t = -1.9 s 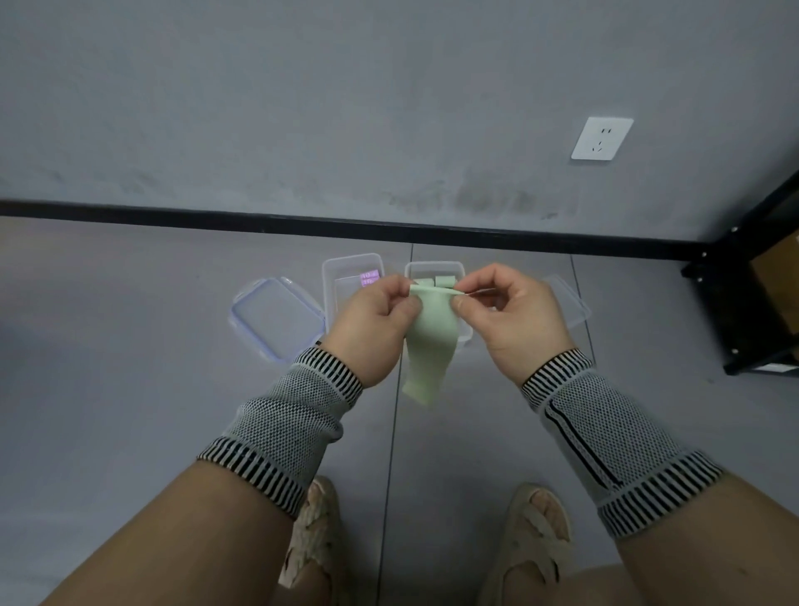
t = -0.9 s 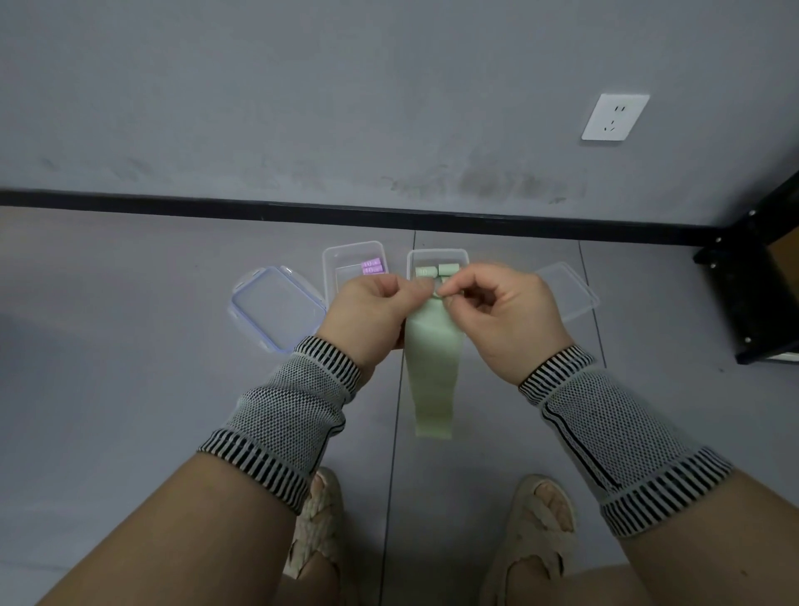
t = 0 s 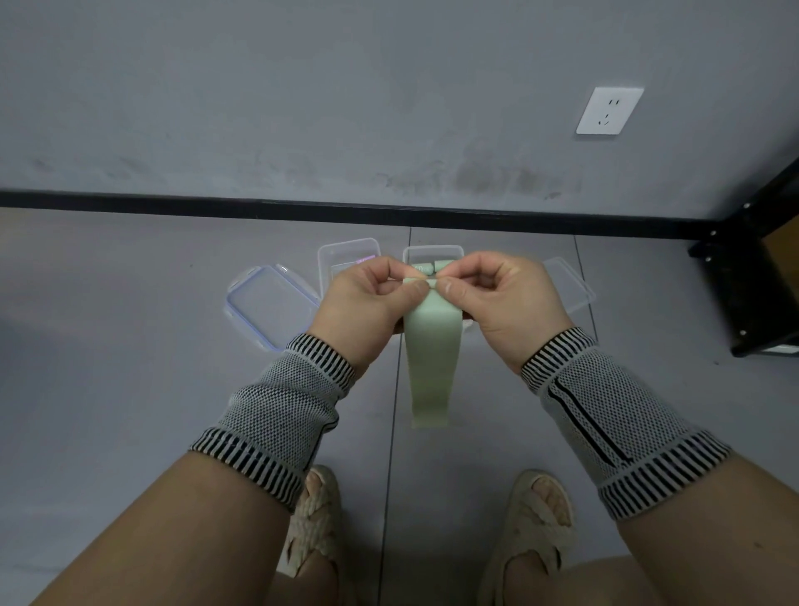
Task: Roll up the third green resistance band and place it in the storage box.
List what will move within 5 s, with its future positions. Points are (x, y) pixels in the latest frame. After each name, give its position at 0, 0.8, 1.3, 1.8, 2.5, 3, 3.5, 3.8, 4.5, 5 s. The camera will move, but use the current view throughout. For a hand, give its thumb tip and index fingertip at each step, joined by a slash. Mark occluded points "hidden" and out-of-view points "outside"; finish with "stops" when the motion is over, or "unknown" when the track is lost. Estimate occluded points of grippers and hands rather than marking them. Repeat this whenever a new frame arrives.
light green resistance band: (433, 335) (441, 332) (431, 319) (432, 332) (441, 337) (436, 327) (432, 333) (429, 327) stops
left hand: (424, 285)/(425, 287) (418, 272)/(436, 282) (419, 280)/(423, 275) (422, 285)/(423, 284) (425, 290)/(428, 283) (434, 288)/(435, 290) (424, 294)/(425, 281) (426, 293)/(425, 283) (432, 283)/(428, 275) (427, 286)/(424, 270)
right hand: (437, 286)/(437, 283) (449, 265)/(449, 268) (448, 284)/(440, 272) (450, 284)/(437, 279) (443, 290)/(440, 285) (438, 289)/(437, 286) (440, 299)/(436, 286) (441, 294)/(432, 280) (447, 285)/(450, 274) (444, 280)/(445, 277)

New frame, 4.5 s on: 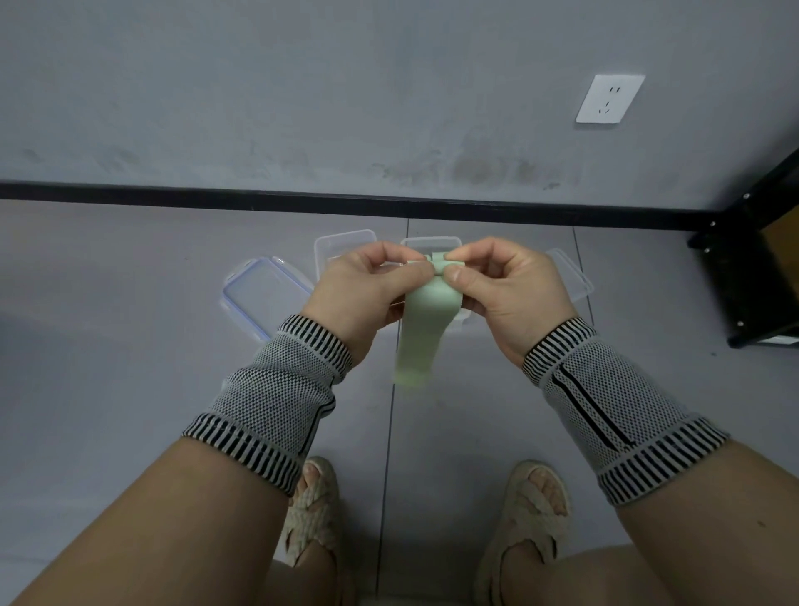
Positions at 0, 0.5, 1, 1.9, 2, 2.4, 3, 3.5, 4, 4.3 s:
right hand: (444, 276)/(447, 265) (441, 271)/(442, 267) (442, 277)/(445, 263) (446, 272)/(446, 261) (444, 276)/(443, 260) (445, 266)/(443, 258) (445, 268)/(447, 248) stops

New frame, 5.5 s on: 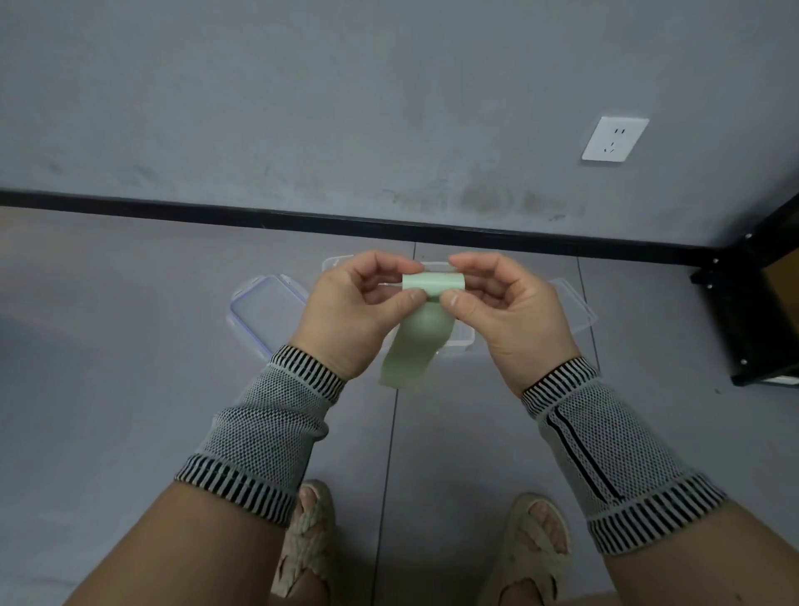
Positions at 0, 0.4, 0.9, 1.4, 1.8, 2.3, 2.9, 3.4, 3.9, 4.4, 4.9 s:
light green resistance band: (428, 312) (436, 315) (427, 313) (431, 313) (427, 295) (431, 300) (427, 297) (433, 303) (430, 299) (432, 298) (448, 300)
left hand: (420, 297)/(420, 273) (422, 298)/(418, 262) (417, 295)/(418, 268) (412, 280)/(424, 265) (411, 265)/(423, 248) (415, 273)/(430, 240) (408, 263)/(422, 268) (419, 261)/(439, 267) (421, 259)/(433, 266) (425, 275)/(434, 266) (414, 268)/(443, 278)
right hand: (442, 294)/(448, 265) (447, 291)/(448, 269) (455, 281)/(453, 258) (451, 294)/(454, 267) (451, 293)/(451, 267) (448, 300)/(457, 277) (443, 295)/(451, 279) (450, 293)/(454, 272) (427, 305)/(441, 307) (450, 295)/(442, 286) (465, 277)/(463, 265)

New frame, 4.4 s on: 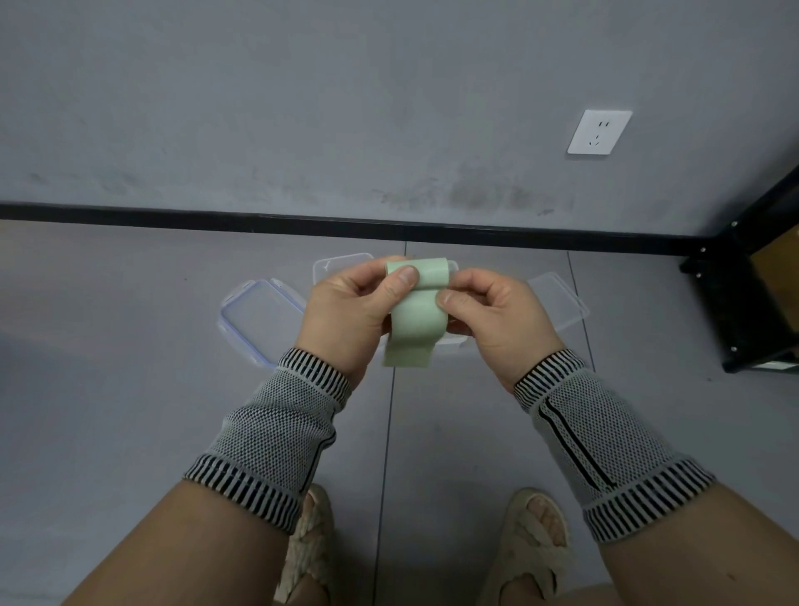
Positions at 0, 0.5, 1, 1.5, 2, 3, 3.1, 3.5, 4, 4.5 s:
light green resistance band: (418, 297) (435, 298) (439, 289) (433, 292) (436, 292) (446, 285) (446, 284) (423, 303) (424, 301) (419, 312)
left hand: (410, 274)/(419, 265) (399, 268)/(428, 277) (416, 298)/(413, 301) (408, 285)/(407, 295) (415, 293)/(407, 302) (422, 336)/(409, 298) (422, 322)/(411, 285) (410, 294)/(416, 293) (415, 297)/(415, 296) (400, 275)/(413, 288)
right hand: (437, 293)/(428, 285) (451, 275)/(448, 263) (453, 282)/(459, 257) (448, 280)/(456, 256) (451, 280)/(458, 258) (469, 271)/(479, 249) (459, 276)/(467, 251) (444, 281)/(445, 264) (434, 292)/(439, 267) (429, 303)/(430, 271)

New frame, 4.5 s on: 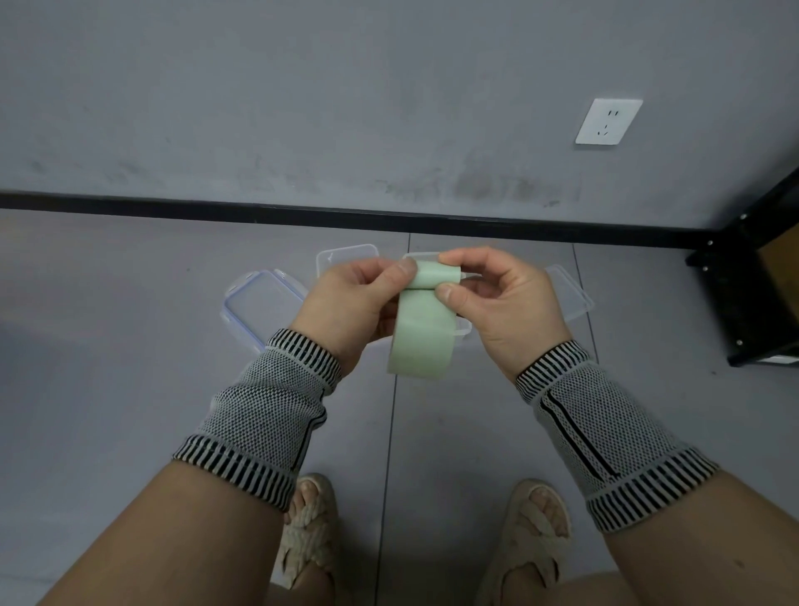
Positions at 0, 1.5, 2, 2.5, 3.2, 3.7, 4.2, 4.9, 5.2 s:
light green resistance band: (427, 301) (435, 292) (430, 286) (428, 276) (431, 275) (428, 275) (429, 283) (438, 272) (439, 270)
left hand: (409, 263)/(421, 277) (419, 290)/(419, 264) (416, 284)/(416, 263) (413, 276)/(413, 256) (418, 284)/(413, 262) (417, 283)/(412, 260) (429, 290)/(426, 269) (440, 284)/(429, 266) (433, 280)/(427, 267)
right hand: (437, 291)/(439, 259) (449, 277)/(448, 261) (448, 274)/(445, 254) (445, 284)/(448, 255) (448, 277)/(447, 259) (446, 277)/(445, 260) (446, 288)/(442, 262) (447, 276)/(446, 260) (450, 271)/(447, 256)

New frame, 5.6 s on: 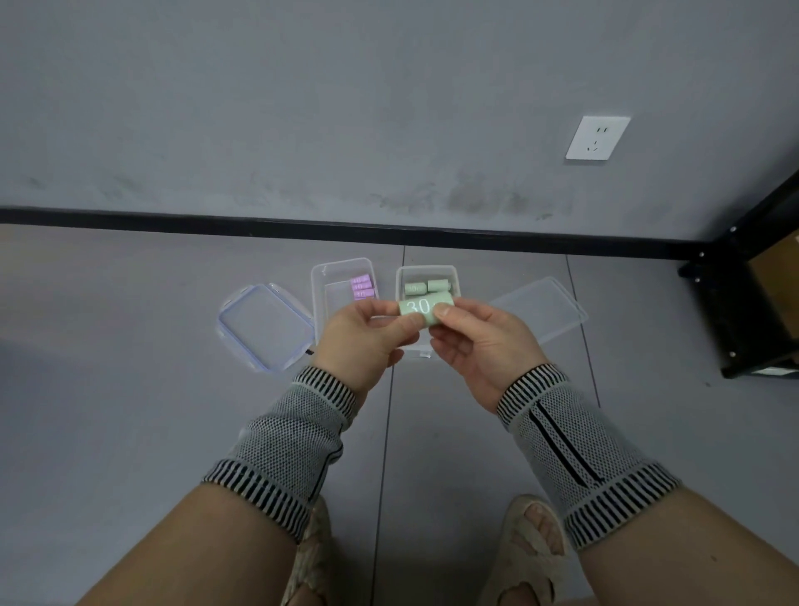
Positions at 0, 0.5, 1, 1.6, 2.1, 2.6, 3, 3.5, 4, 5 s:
left hand: (421, 316)/(408, 311) (426, 292)/(418, 288) (417, 293)/(415, 291) (407, 284)/(407, 260) (415, 307)/(413, 270) (420, 311)/(415, 273) (418, 310)/(416, 271) (418, 311)/(414, 270) (417, 313)/(415, 272) (420, 319)/(404, 294)
right hand: (435, 309)/(431, 299) (439, 293)/(442, 292) (429, 296)/(432, 296) (421, 297)/(429, 296) (422, 310)/(426, 314) stops

